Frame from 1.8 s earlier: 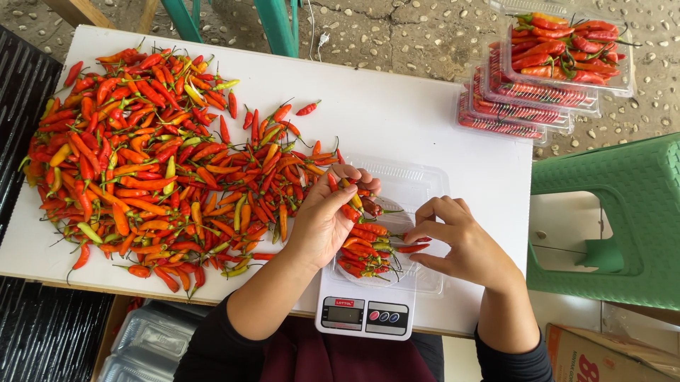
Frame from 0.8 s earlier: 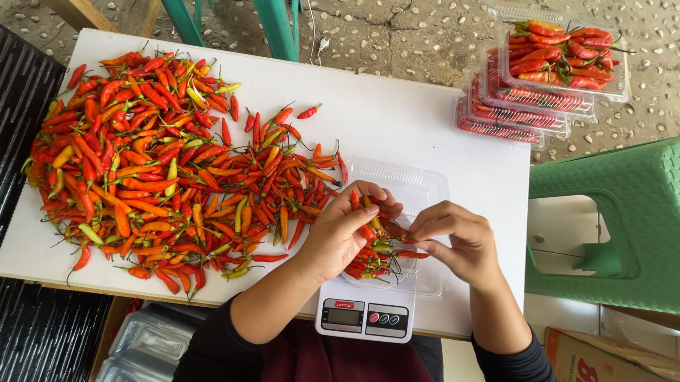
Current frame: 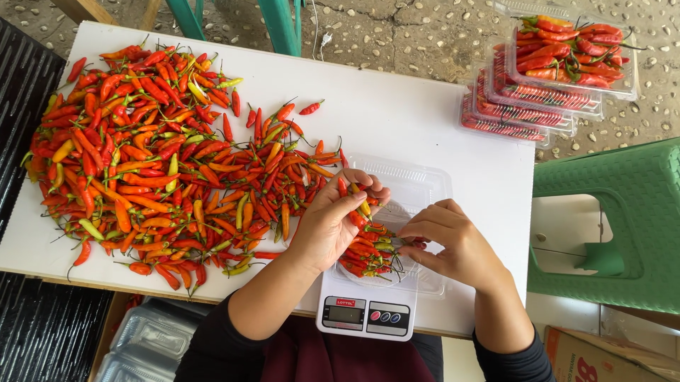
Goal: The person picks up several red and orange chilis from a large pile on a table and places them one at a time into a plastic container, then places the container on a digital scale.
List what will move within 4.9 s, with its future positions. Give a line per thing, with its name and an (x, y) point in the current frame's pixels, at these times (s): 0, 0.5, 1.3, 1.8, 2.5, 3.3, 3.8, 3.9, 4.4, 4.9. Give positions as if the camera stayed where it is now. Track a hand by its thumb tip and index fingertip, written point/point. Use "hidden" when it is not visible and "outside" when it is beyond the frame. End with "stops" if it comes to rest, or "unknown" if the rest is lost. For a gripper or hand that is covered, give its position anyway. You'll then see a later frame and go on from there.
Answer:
handful of mixed chilis: (358, 204) (357, 201) (372, 218) (370, 215) (363, 209) (363, 210) (375, 215) (377, 217) (377, 217) (366, 213)
yellow-orange chili: (362, 202) (362, 201) (378, 217) (378, 217) (370, 211) (373, 209) (392, 217) (395, 219) (401, 219) (427, 239)
long curved red chili: (348, 202) (348, 200) (366, 218) (362, 213) (355, 207) (356, 213) (364, 219) (366, 223) (365, 225) (360, 219)
left hand: (365, 193)/(367, 182) (363, 193)/(365, 182) (385, 212)/(397, 198) (380, 208)/(390, 193) (372, 200)/(380, 185) (376, 209)/(384, 189) (388, 216)/(397, 202) (391, 219)/(403, 206) (390, 222)/(401, 210) (386, 213)/(395, 202)
right hand: (398, 244)/(399, 236) (400, 249)/(403, 243) (401, 230)/(400, 223) (430, 231)/(431, 231) (410, 244)/(403, 243) (400, 245)/(399, 225) (411, 235)/(402, 234) (421, 234)/(407, 230) (422, 220)/(425, 216) (443, 249)/(454, 243)

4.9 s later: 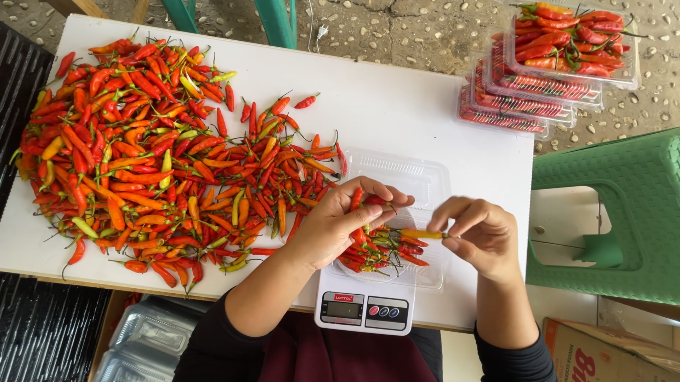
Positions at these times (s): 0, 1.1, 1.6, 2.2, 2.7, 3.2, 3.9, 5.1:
handful of mixed chilis: (362, 208) (362, 209) (366, 217) (369, 225) (370, 226) (358, 218) (363, 222) hidden
long curved red chili: (356, 214) (355, 215) (357, 225) (362, 229) (364, 230) (356, 219) (361, 223) (392, 225)
left hand: (383, 208)/(392, 197) (380, 206)/(389, 196) (383, 224)/(405, 200) (387, 228)/(410, 203) (390, 228)/(410, 211) (381, 210)/(394, 196) (386, 213)/(401, 197) (382, 229)/(412, 185)
right hand: (440, 243)/(451, 237) (400, 261)/(398, 260) (403, 229)/(409, 210) (406, 222)/(406, 216) (403, 241)/(400, 236) (408, 273)/(408, 271) (387, 257)/(378, 250) (395, 251)/(396, 232)

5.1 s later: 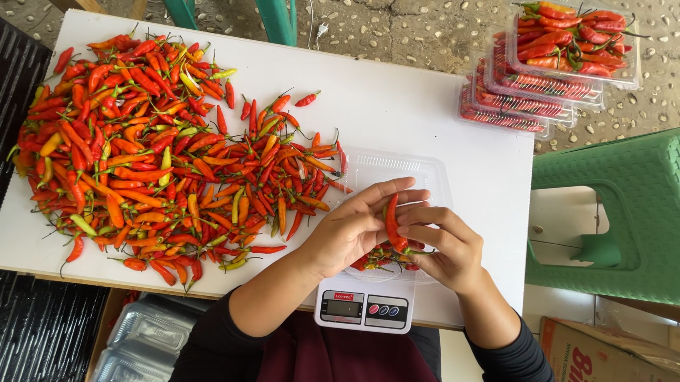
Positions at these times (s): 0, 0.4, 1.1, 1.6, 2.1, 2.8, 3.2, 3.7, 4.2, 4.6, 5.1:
long curved red chili: (393, 223) (421, 223) (424, 255) (419, 253) (418, 252) (418, 252) hidden hidden hidden hidden hidden
left hand: (383, 227)/(413, 183) (393, 228)/(417, 187) (391, 219)/(406, 185) (391, 220)/(401, 192) (399, 242)/(401, 213) (384, 218)/(393, 202) (380, 214)/(388, 199) (374, 207)/(380, 196) (355, 188)/(360, 180) (289, 159)/(292, 151) (172, 166)/(172, 155)
right hand: (395, 248)/(397, 230) (426, 241)/(432, 221) (403, 252)/(405, 243) (406, 253)/(410, 248) (403, 248)/(408, 235) (428, 266)/(430, 271) (402, 260)/(396, 261) (399, 269)/(399, 270) (397, 267)/(394, 266) (398, 269)/(399, 264) (279, 199)/(254, 164)

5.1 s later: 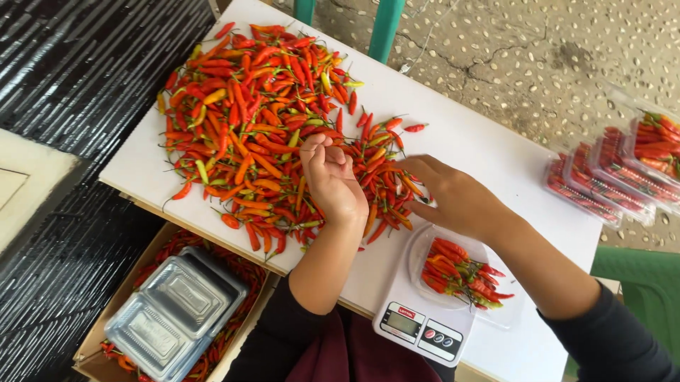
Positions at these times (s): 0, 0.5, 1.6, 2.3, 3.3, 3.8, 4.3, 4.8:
handful of red and orange chilis: hidden hidden hidden (353, 141) (370, 135) (450, 161) (508, 241) (586, 263)
slender yellow chili: hidden hidden hidden hidden (344, 142) (406, 158) (484, 243) (514, 293)
red chili with long stem: hidden hidden hidden hidden hidden hidden (493, 230) (586, 245)
left hand: (319, 148)/(322, 140) (290, 150)/(294, 141) (293, 148)/(298, 148) (294, 149)/(300, 147) (301, 149)/(306, 148) (377, 147)/(379, 143) (486, 259)/(486, 239) (514, 296)/(530, 291)
right hand: (407, 206)/(398, 170) (344, 191)/(332, 148) (352, 147)/(344, 137) (341, 175)/(325, 139) (362, 148)/(357, 133) (448, 167)/(443, 155) (505, 255)/(500, 241) (594, 271)/(590, 260)

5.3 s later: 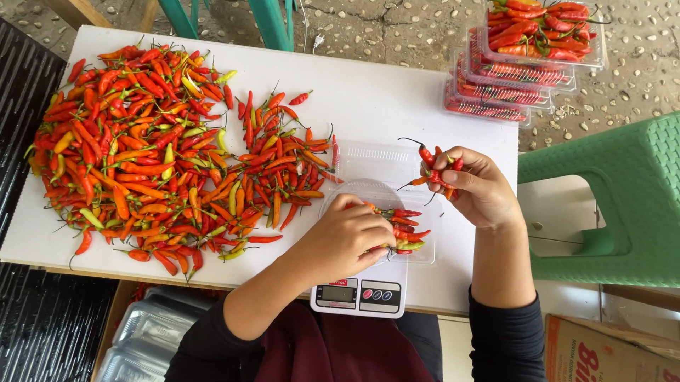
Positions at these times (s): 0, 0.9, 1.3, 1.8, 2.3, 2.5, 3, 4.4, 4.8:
handful of red and orange chilis: (440, 173) (419, 194) (413, 191) (444, 174) (441, 172) (439, 173) (440, 187) (442, 190) (426, 188)
thin orange chili: hidden hidden (393, 201) (395, 197) (404, 208) (408, 211) (412, 205) (412, 205) hidden
red chili with long stem: (426, 155) (400, 190) (397, 186) (427, 157) (427, 154) (426, 155) (423, 169) hidden hidden
left hand: (388, 248)/(387, 244) (388, 227)/(388, 207) (390, 209)/(391, 196) (380, 204)/(388, 195) (386, 211)/(392, 216) (391, 213)/(397, 221) (397, 210)/(396, 210) (388, 214)/(381, 215) (396, 214)/(385, 200)
right hand: (443, 175)/(438, 168) (420, 207)/(413, 200) (414, 204)/(408, 197) (449, 173)/(439, 170) (445, 171)/(434, 171) (443, 174)/(433, 174) (442, 188)/(435, 191) (428, 190)/(422, 195) (409, 197)/(408, 196)

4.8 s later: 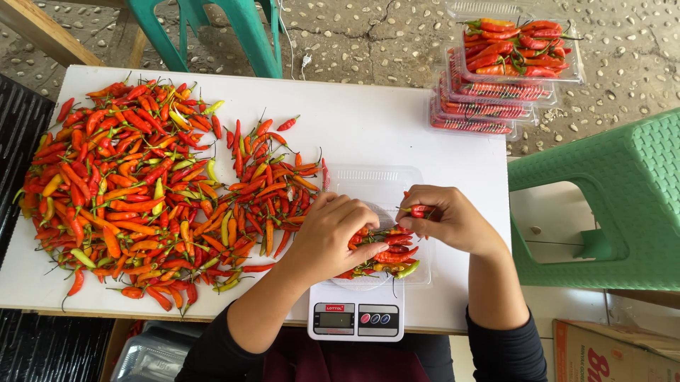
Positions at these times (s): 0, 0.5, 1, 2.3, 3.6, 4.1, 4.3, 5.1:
handful of red and orange chilis: (416, 212) (419, 204) (427, 193) (397, 229) (408, 236) (427, 238) (429, 243) (405, 219)
left hand: (387, 242)/(375, 228) (381, 242)/(378, 243) (384, 248)/(374, 252) (388, 236)/(387, 233) (382, 260)/(369, 238) (395, 283)/(390, 262) (393, 287)/(392, 269) (391, 261)/(385, 242)
right hand: (400, 222)/(399, 221) (398, 209)/(395, 208) (408, 197)/(406, 199) (374, 236)/(377, 224) (379, 256)/(381, 249) (405, 262)/(414, 257) (405, 265)/(415, 263) (388, 219)/(387, 228)

